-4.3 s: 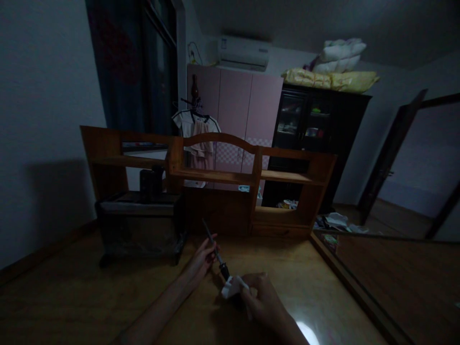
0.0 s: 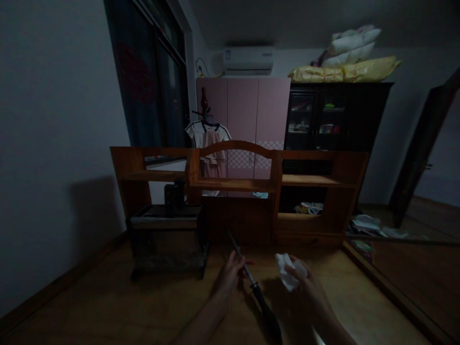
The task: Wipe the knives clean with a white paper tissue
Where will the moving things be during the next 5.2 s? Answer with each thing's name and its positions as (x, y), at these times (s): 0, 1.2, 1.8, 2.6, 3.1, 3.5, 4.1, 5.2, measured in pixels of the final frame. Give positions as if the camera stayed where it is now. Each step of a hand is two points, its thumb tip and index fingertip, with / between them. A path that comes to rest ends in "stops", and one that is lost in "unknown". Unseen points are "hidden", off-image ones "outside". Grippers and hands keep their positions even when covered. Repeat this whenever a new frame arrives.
white paper tissue: (288, 271) (277, 278) (282, 275) (279, 273) (284, 275) (283, 278) (279, 285) (270, 328)
left hand: (247, 257)/(242, 250) (247, 260)/(247, 262) (246, 260)/(245, 263) (247, 259)/(245, 263) (248, 261)/(247, 259) (248, 258)/(245, 253) (245, 257)/(241, 245) (242, 257)/(240, 247)
right hand: (289, 268)/(287, 259) (287, 264)/(280, 267) (289, 262)/(284, 263) (286, 274)/(281, 264) (286, 272)/(284, 269) (285, 273)/(283, 270) (283, 276)/(277, 275) (278, 326)/(272, 326)

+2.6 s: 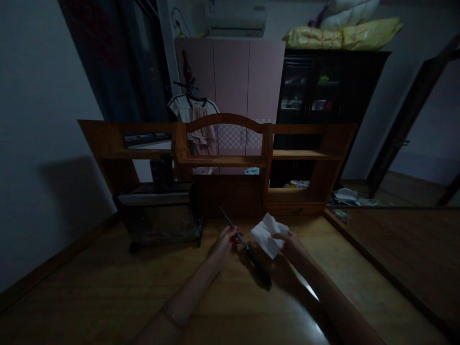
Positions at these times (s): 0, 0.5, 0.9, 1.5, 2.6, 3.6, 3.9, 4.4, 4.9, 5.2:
white paper tissue: (269, 236) (272, 238) (272, 240) (269, 245) (260, 275) (253, 271) (255, 259) (251, 263) (256, 262) (250, 263)
left hand: (240, 228)/(238, 231) (241, 228)/(240, 227) (241, 226)/(238, 223) (238, 225)/(234, 216) stops
right hand: (274, 236)/(270, 229) (274, 234)/(273, 233) (274, 236)/(272, 234) (272, 238)/(266, 238) (266, 273)/(262, 274) (264, 270)/(248, 267) (264, 261)/(249, 253) (261, 268)/(244, 259) (261, 262)/(250, 260) (259, 267)/(244, 262)

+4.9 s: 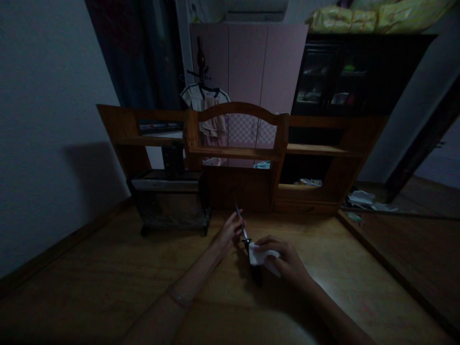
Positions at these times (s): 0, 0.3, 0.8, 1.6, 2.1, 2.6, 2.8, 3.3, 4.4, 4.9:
white paper tissue: (262, 257) (257, 257) (262, 268) (259, 255) (260, 257) (261, 258) (258, 257) (264, 258) (282, 228) (249, 251)
right hand: (268, 257)/(256, 253) (265, 262)/(250, 255) (268, 260)/(259, 266) (268, 259)/(252, 250) (268, 260)/(254, 255) (269, 258)/(255, 254) (267, 261)/(252, 254) (269, 255)/(259, 256) (289, 227)/(282, 217) (258, 261)/(247, 243)

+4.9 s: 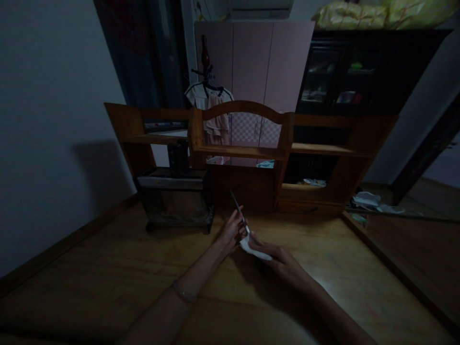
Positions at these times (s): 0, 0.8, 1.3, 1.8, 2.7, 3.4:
white paper tissue: (253, 249) (255, 254) (262, 264) (264, 245) hidden (275, 238)
right hand: (261, 259)/(250, 241) (266, 260)/(254, 253) (273, 262)/(262, 264) (272, 248)/(261, 242) unknown

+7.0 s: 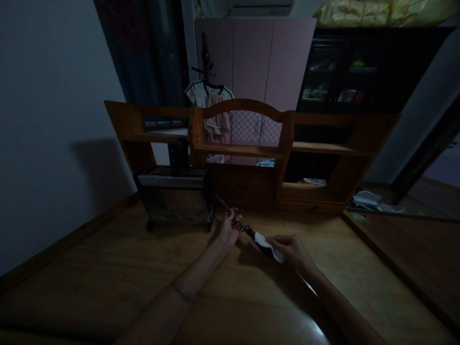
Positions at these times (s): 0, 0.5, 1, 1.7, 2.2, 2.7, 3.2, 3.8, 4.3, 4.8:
black-handled knife sharpening rod: (245, 227) (249, 223) (252, 226) (250, 232) (250, 233) (254, 233) (254, 229) stops
white paper tissue: (268, 246) (266, 239) (269, 238) (266, 252) (275, 243) (278, 241) (279, 239) (274, 241) (279, 229) (268, 248)
left hand: (234, 209)/(236, 211) (239, 209)/(239, 206) (245, 213)/(242, 218) (246, 215)/(243, 215) (248, 214)/(246, 209) (251, 216)/(247, 214) (250, 214)/(245, 210) stops
right hand: (270, 240)/(265, 243) (275, 234)/(267, 234) (275, 236)/(270, 231) (269, 247)/(262, 245) (276, 235)/(270, 233) (281, 232)/(275, 232) (286, 230)/(280, 231) (277, 232)/(273, 234) (287, 228)/(284, 226) (272, 241)/(271, 244)

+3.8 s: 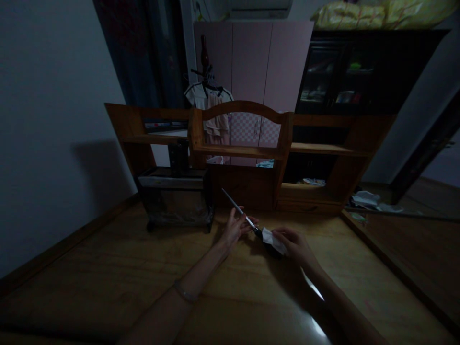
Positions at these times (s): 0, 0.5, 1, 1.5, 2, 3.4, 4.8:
white paper tissue: (273, 241) (278, 229) (268, 248) (267, 248) (272, 241) (274, 245) (277, 243)
right hand: (276, 232)/(273, 234) (286, 228)/(283, 226) (271, 240)/(271, 244) (269, 252)/(265, 240) (272, 240)/(267, 235) (275, 237)/(268, 235) (276, 234)/(272, 236)

